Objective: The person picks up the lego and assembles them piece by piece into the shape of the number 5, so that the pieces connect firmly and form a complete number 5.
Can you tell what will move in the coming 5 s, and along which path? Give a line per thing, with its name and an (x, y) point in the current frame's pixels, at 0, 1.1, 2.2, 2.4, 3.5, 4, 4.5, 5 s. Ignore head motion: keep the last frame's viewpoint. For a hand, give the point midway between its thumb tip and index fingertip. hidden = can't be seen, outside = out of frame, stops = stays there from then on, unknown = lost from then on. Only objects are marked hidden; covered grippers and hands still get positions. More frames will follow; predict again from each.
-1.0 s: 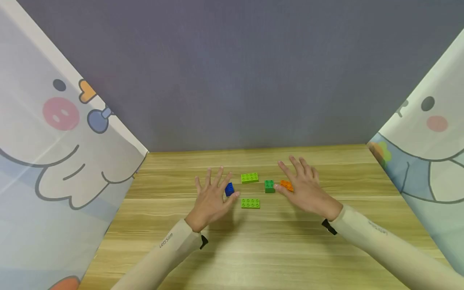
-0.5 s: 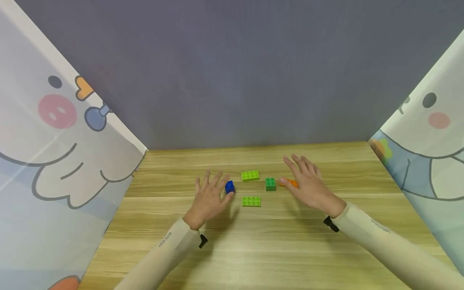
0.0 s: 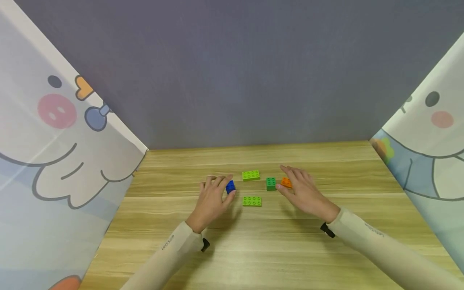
left hand: (233, 186) (241, 203) (243, 210) (244, 212) (246, 206) (250, 209) stops
right hand: (280, 178) (263, 204) (264, 213) (264, 214) (262, 212) (265, 213) (266, 212) (267, 205)

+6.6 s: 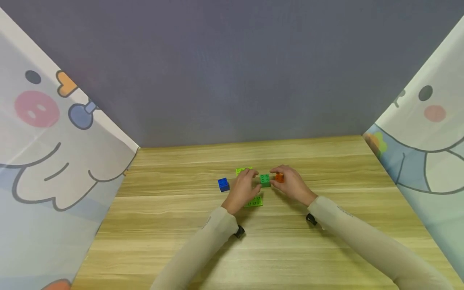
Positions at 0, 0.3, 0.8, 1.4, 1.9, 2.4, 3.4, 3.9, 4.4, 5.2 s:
dark green 2x2 lego brick: (265, 180) (265, 180) (265, 180) (266, 180) (266, 178) (261, 179) (256, 189) (258, 197) stops
left hand: (260, 181) (261, 181) (262, 181) (265, 182) (264, 179) (260, 180) (254, 192) (256, 201) stops
right hand: (271, 179) (271, 181) (271, 182) (269, 182) (269, 180) (264, 182) (259, 192) (262, 200) stops

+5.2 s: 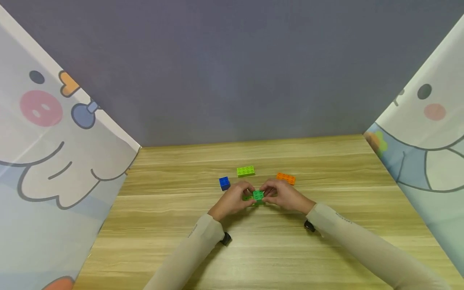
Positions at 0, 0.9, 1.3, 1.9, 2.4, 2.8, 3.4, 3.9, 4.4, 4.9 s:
left hand: (256, 200) (255, 198) (255, 197) (251, 190) (244, 180) (243, 173) (243, 172) (239, 172) stops
right hand: (262, 200) (261, 198) (262, 198) (262, 195) (262, 187) (261, 178) (255, 173) stops

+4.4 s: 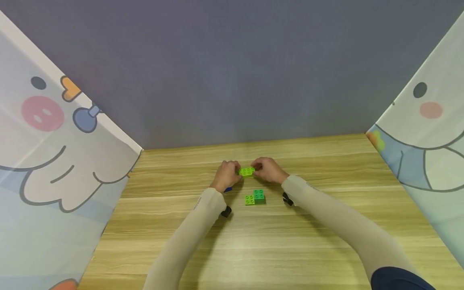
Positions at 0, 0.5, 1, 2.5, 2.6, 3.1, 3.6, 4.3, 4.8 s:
lime green 2x4 lego brick: (246, 172) (247, 172) (247, 174) (246, 165) (246, 165) (247, 172) (250, 177) (251, 183) (253, 186)
left hand: (241, 175) (241, 175) (242, 175) (240, 168) (240, 169) (240, 176) (244, 180) (246, 187) (247, 191)
right hand: (252, 172) (252, 174) (253, 176) (255, 166) (257, 167) (262, 173) (262, 177) (263, 185) (261, 189)

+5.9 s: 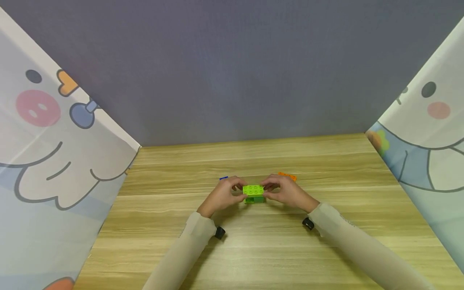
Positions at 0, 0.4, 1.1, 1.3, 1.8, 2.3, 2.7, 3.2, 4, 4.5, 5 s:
left hand: (247, 196) (247, 196) (247, 196) (248, 196) (247, 194) (247, 192) (245, 189) (236, 184) (227, 180) (224, 182) (225, 183)

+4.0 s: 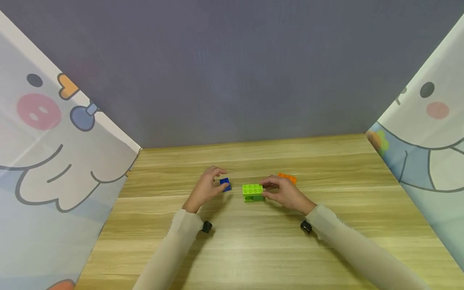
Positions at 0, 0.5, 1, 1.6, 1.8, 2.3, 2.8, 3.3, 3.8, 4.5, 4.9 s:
blue 2x2 lego brick: (225, 184) (225, 184) (225, 184) (226, 183) (227, 183) (227, 184) (230, 184) (234, 183) (242, 184) (247, 184) (248, 183)
left hand: (227, 181) (224, 184) (224, 185) (225, 187) (225, 188) (225, 188) (226, 186) (230, 185) (238, 187) (246, 189) (247, 188)

